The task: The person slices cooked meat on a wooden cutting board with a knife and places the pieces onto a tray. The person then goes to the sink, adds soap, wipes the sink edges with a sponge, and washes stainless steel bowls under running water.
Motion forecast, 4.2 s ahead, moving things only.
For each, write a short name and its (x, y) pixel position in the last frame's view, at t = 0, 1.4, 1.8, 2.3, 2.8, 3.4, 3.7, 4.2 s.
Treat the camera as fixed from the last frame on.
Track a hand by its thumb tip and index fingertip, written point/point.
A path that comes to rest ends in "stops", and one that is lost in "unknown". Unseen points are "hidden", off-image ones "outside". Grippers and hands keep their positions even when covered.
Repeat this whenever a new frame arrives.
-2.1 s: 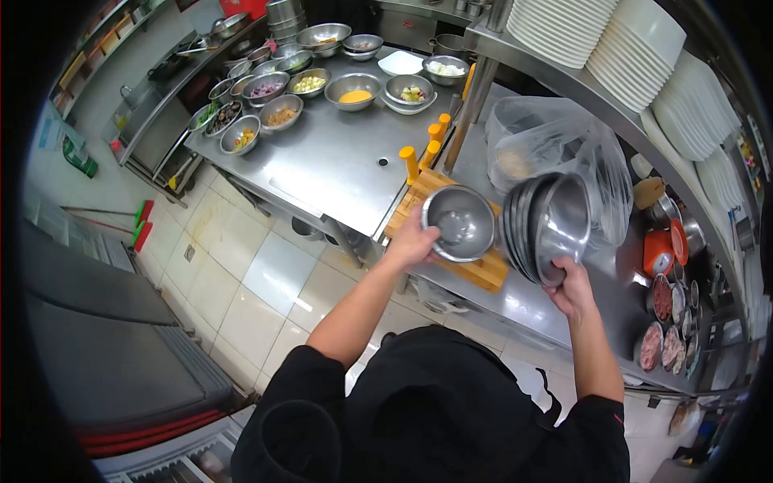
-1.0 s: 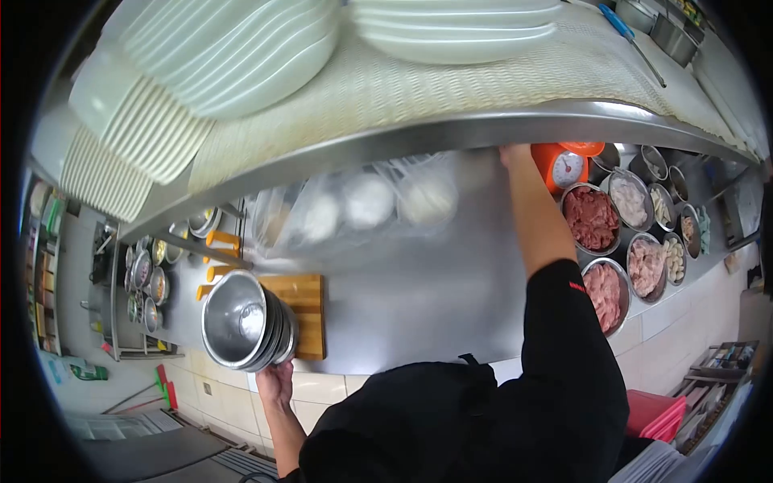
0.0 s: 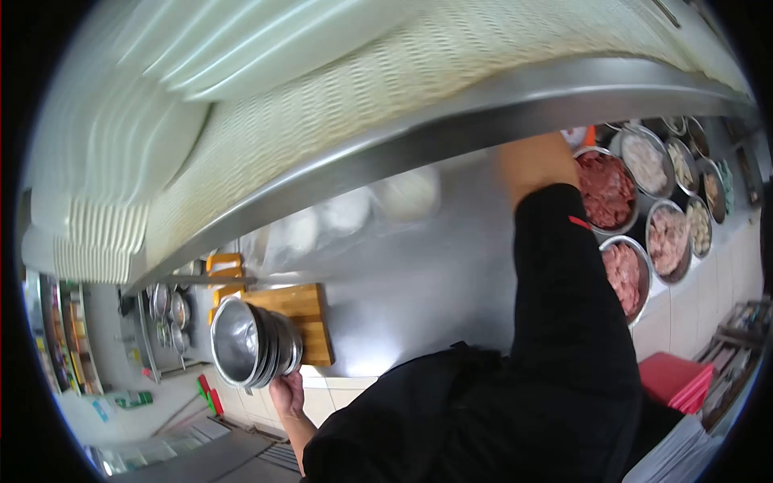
stack of steel bowls: (252, 344) (202, 407) (203, 429) (175, 409) (131, 371) (148, 341) (162, 343) (162, 342)
small steel bowl: (289, 347) hidden (219, 434) (184, 411) (139, 373) (153, 346) (167, 349) (166, 350)
nested steel colander and bowl: hidden (189, 357) (157, 365) (137, 342) (127, 332) (140, 332) (153, 334) (134, 338)
left hand: (274, 364)/(278, 353) (214, 421)/(217, 415) (219, 437)/(218, 433) (184, 416)/(187, 416) (139, 376)/(139, 375) (152, 347)/(155, 350) (165, 349)/(169, 351) (159, 349)/(161, 350)
right hand: (500, 41)/(493, 44) (201, 359)/(197, 338) (157, 354)/(155, 348) (140, 337)/(139, 333) (127, 325)/(126, 321) (139, 326)/(137, 318) (154, 329)/(157, 324) (139, 341)/(140, 339)

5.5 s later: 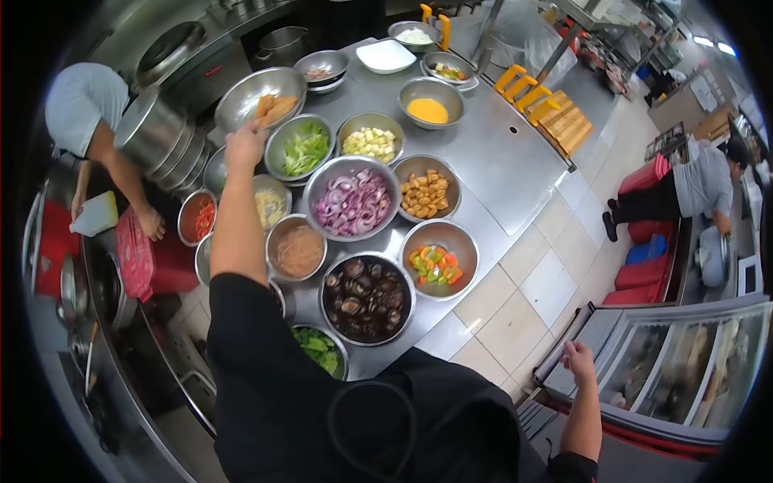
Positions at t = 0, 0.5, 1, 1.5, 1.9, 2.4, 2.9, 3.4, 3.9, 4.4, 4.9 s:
wide steel colander: (261, 103) (299, 50) (582, 108) (587, 87) (592, 90) (397, 45) (272, 96) (288, 89) stops
left hand: (264, 132)/(257, 122) (273, 90)/(264, 88) (585, 135)/(574, 117) (590, 110)/(594, 104) (598, 110)/(600, 105) (418, 82)/(395, 85) (264, 105)/(235, 113) outside (623, 78)/(614, 66) (580, 112)/(569, 107) (539, 101)/(531, 104)
right hand: (565, 343)/(563, 348) (585, 261)/(586, 265) (623, 131)/(612, 122) (575, 125)/(586, 102) (570, 126)/(576, 107) (570, 121)/(574, 105) (585, 116)/(589, 107) (624, 52)/(632, 46) outside (656, 21)/(655, 19) (611, 94)/(611, 91)

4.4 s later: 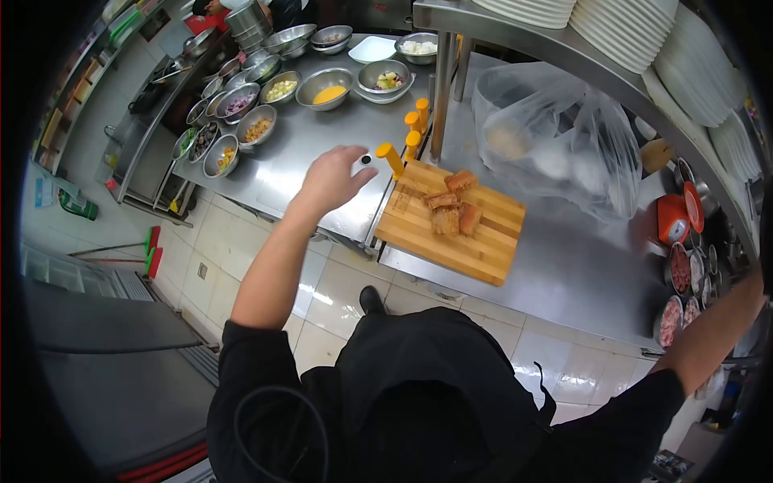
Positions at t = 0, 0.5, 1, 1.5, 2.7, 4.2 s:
wooden cutting board: (452, 222) (452, 222) (453, 222) (488, 244) stops
long yellow-handled knife: (391, 159) (398, 159) (363, 162) (390, 226) (393, 249) (516, 268)
reddish cooked pork chunk: (470, 219) (470, 219) (470, 219) (470, 219) (522, 264) (527, 265)
left hand: (373, 168)/(363, 150) (400, 147)/(391, 144) (326, 147)/(317, 136) (336, 254)/(331, 241) (381, 263)/(379, 262) (489, 295)/(507, 263)

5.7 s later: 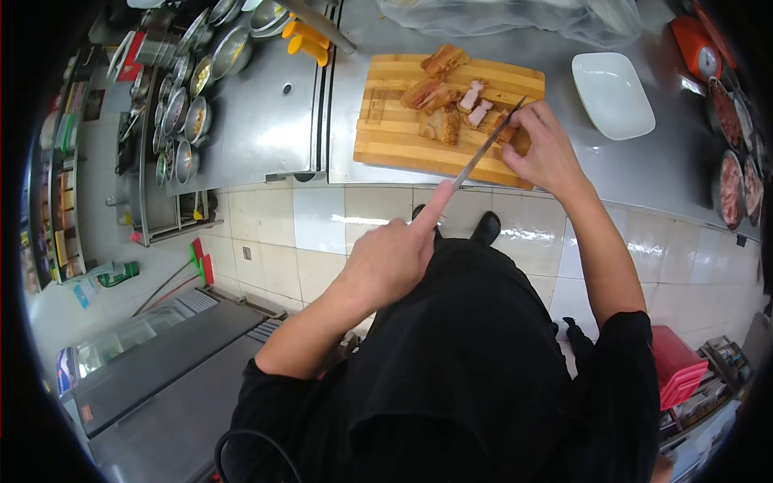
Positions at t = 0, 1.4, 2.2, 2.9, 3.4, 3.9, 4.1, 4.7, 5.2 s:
long yellow-handled knife: (459, 181) (390, 212) (404, 211) (399, 211) (414, 197) (412, 170) (345, 201) (325, 182) (316, 184)
reddish cooked pork chunk: (496, 123) (477, 117) (483, 132) (490, 116) (498, 115) (512, 87) stops
golden cooked pork chunk: (440, 124) (440, 124) (440, 124) (440, 124) (440, 124) (440, 124) (440, 124) (422, 111) (418, 81)
left hand: (427, 235)/(441, 179) (370, 266)/(368, 221) (384, 263)/(386, 214) (388, 251)/(384, 203) (399, 234)/(402, 185) (395, 223)/(393, 170) (344, 244)/(332, 198) (322, 212)/(315, 171) (310, 223)/(306, 183)
right hand: (513, 144)/(518, 125) (478, 134)/(475, 118) (477, 154)/(490, 110) (484, 106)/(480, 90) (496, 139)/(510, 95) (506, 105)/(515, 63) (468, 113)/(458, 79) (401, 121)/(412, 77) (444, 95)/(442, 58)

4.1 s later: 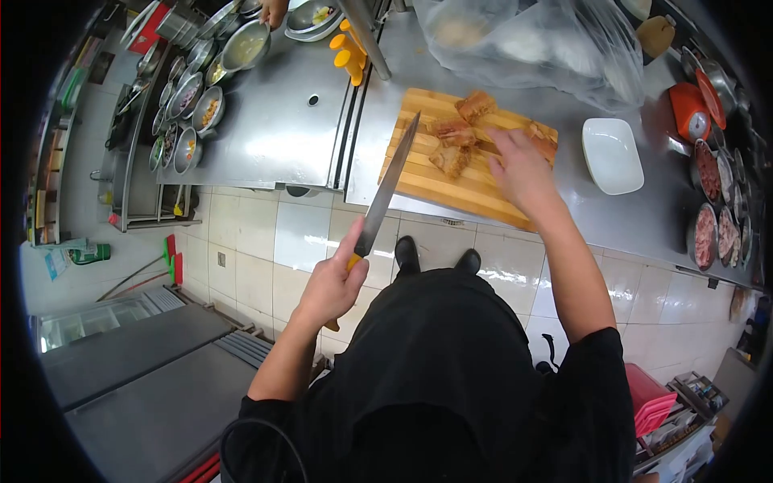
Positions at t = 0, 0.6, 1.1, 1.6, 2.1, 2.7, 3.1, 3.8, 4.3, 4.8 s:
long yellow-handled knife: (373, 222) (352, 201) (342, 201) (400, 229) (401, 189) (392, 224) (429, 185) (432, 189) (428, 208) (382, 232)
brown cooked pork chunk: (476, 106) (476, 106) (476, 106) (475, 104) (466, 175) (461, 171) (462, 176) (463, 166) stops
golden cooked pork chunk: (449, 159) (453, 150) (450, 121) stops
left hand: (367, 264)/(361, 217) (344, 229)/(342, 187) (330, 238)/(331, 198) (363, 258)/(387, 222) (378, 223)/(391, 182) (356, 271)/(375, 224) (409, 214)/(423, 170) (408, 227)/(422, 180) (403, 247)/(415, 199) (359, 276)/(363, 232)
right hand: (496, 160)/(493, 128) (434, 156)/(451, 117) (477, 139)/(480, 106) (478, 113)/(472, 92) (465, 187)/(477, 164) (464, 183)/(464, 168) (466, 186)/(466, 168) (475, 191)/(479, 176) (474, 192)/(479, 169) (462, 183)/(471, 146)

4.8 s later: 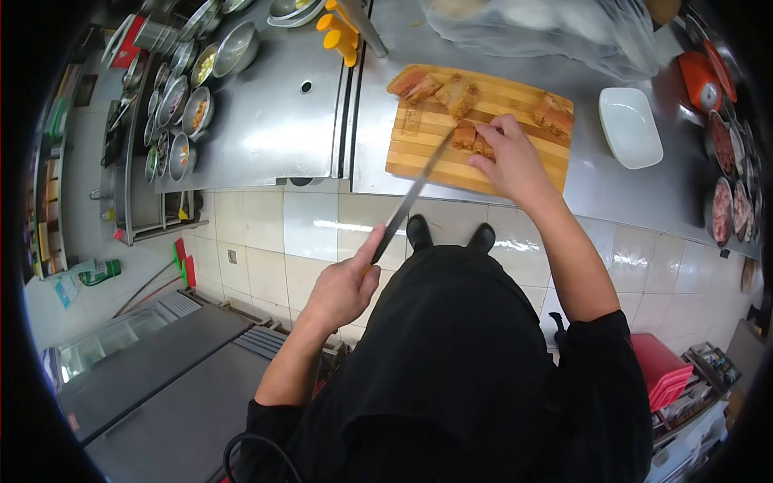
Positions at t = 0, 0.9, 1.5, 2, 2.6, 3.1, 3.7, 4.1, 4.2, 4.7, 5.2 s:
long yellow-handled knife: (395, 223) (432, 230) (471, 186) (423, 222) (476, 183) (391, 229) (341, 206) (356, 197) (360, 195) (375, 174) (405, 144)
brown cooked pork chunk: (473, 139) (476, 141) (474, 141) (474, 140) (552, 117) stops
long streaky cooked pork chunk: (413, 86) (413, 86) (413, 86) (413, 86) (413, 86) (413, 86) (395, 88) (417, 136) (418, 137) (427, 112) (434, 111)
golden cooked pork chunk: (458, 97) (458, 97) (458, 97) (458, 97) (458, 97) (454, 100) (491, 146) hidden hidden hidden hidden
left hand: (374, 273)/(374, 225) (410, 281)/(413, 229) (455, 242)/(456, 191) (406, 285)/(404, 236) (456, 234)/(463, 180) (383, 281)/(372, 237) (341, 249)/(327, 209) (353, 237)/(343, 192) (356, 231)/(347, 187) (363, 219)/(364, 171) (387, 190)/(390, 142)
right hand: (477, 163)/(484, 123) (497, 158)/(501, 146) (497, 160)/(501, 146) (480, 157)/(488, 125) (565, 128)/(576, 97) (470, 118)/(461, 81) (424, 102)/(412, 67) (443, 147)/(439, 112) (442, 156)/(433, 121) (446, 127)/(444, 98) (446, 127)/(444, 103)

